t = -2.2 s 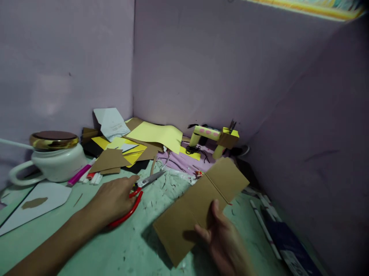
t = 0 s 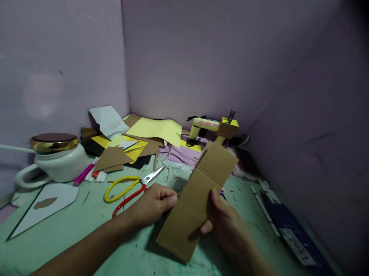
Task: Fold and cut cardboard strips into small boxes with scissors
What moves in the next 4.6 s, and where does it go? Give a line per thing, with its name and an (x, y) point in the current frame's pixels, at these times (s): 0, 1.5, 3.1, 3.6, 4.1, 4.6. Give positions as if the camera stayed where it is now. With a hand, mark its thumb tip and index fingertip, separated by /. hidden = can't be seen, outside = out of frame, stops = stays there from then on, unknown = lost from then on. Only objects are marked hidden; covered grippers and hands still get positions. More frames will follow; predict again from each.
scissors with red and yellow handles: (137, 186) (137, 186) (173, 210) (177, 209) stops
long creased brown cardboard strip: (197, 199) (201, 196) (235, 195) (239, 199) (236, 199) (231, 198)
left hand: (179, 197)/(175, 211) (176, 192)/(176, 203) (163, 215)/(171, 192) (158, 214)/(172, 190) (158, 216)/(174, 195) (157, 221)/(175, 197)
right hand: (207, 188)/(194, 188) (201, 196)/(191, 187) (236, 196)/(219, 186) (237, 202)/(222, 186) (235, 200)/(224, 188) (233, 196)/(221, 188)

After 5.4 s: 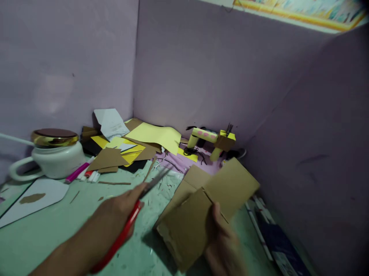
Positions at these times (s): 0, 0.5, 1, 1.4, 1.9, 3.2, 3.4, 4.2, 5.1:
scissors with red and yellow handles: (146, 193) (134, 179) (134, 179) (134, 179) (134, 179) (131, 180) (129, 178) (171, 204) (171, 205)
long creased brown cardboard strip: (210, 209) (190, 218) (194, 217) (191, 218) (188, 227) (217, 206) (220, 206) (231, 209) (230, 214)
right hand: (214, 201)/(202, 196) (197, 203)/(182, 203) (202, 203)/(195, 196) (198, 204)/(194, 198) (189, 215)/(188, 200) (221, 201)/(225, 197) (224, 201)/(225, 196) (228, 210)/(223, 192) (224, 212)/(226, 195)

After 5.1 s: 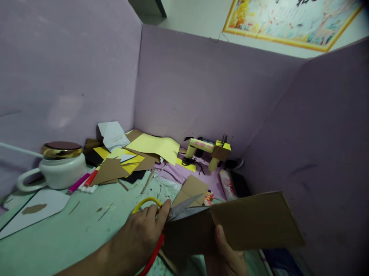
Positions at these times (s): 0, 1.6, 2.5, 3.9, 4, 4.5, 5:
scissors with red and yellow handles: (167, 215) hidden (132, 188) stops
long creased brown cardboard strip: (225, 225) (191, 226) (182, 234) (148, 211) (146, 210) (163, 226) (170, 237)
shorter brown cardboard strip with dark printed back: (189, 196) (189, 196) hidden (183, 208) (183, 208) (183, 253) (176, 248)
right hand: (217, 223)/(221, 206) (195, 217)/(188, 210) (188, 225)/(184, 209) (178, 223)/(192, 201) (184, 214)/(190, 201) (183, 229)/(174, 236) (179, 244)/(175, 228)

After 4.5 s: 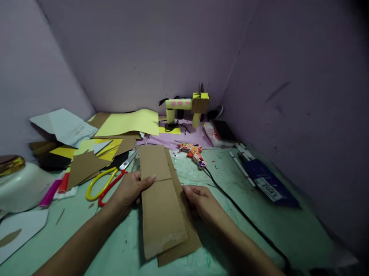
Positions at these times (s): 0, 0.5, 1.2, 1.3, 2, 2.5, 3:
long creased brown cardboard strip: (159, 193) (169, 198) stops
shorter brown cardboard strip with dark printed back: (182, 205) (176, 204) (166, 209) (166, 209) hidden hidden hidden
left hand: (160, 178)/(157, 183) (166, 181)/(154, 194) (153, 210)/(149, 206) (154, 217)/(150, 207) (158, 224)/(157, 221) (157, 229)/(158, 226) (155, 233)/(163, 222)
right hand: (178, 188)/(172, 196) (178, 200)/(171, 189) (200, 272)/(186, 223) (196, 272)/(183, 227) (190, 252)/(183, 231) stops

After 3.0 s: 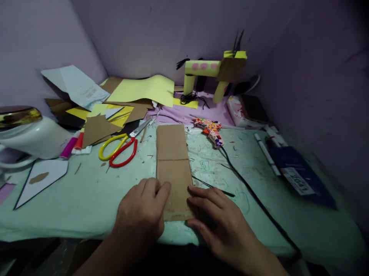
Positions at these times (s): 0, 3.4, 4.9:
left hand: (159, 197)/(168, 189) (154, 188)/(166, 182) (171, 193)/(171, 171)
right hand: (192, 220)/(188, 203) (181, 177)/(178, 158) (160, 143)/(158, 130)

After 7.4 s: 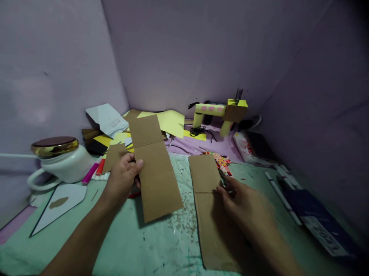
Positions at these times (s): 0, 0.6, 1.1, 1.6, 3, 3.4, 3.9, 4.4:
long creased brown cardboard strip: (212, 207) (208, 197) (208, 197) (208, 197) (209, 209) (205, 215) (204, 220) (201, 215)
shorter brown cardboard strip with dark printed back: (155, 167) (171, 201) (171, 204) (168, 206) hidden (145, 140) stops
left hand: (146, 161)/(143, 161) (164, 188)/(165, 170) (162, 196)/(178, 187) (170, 199)/(179, 188) unknown
right hand: (221, 186)/(221, 181) (200, 233)/(179, 220) (187, 212)/(188, 211) (186, 205)/(187, 204) (218, 206)/(220, 198) (213, 211)/(209, 207) outside/(220, 254) (229, 272)/(214, 250)

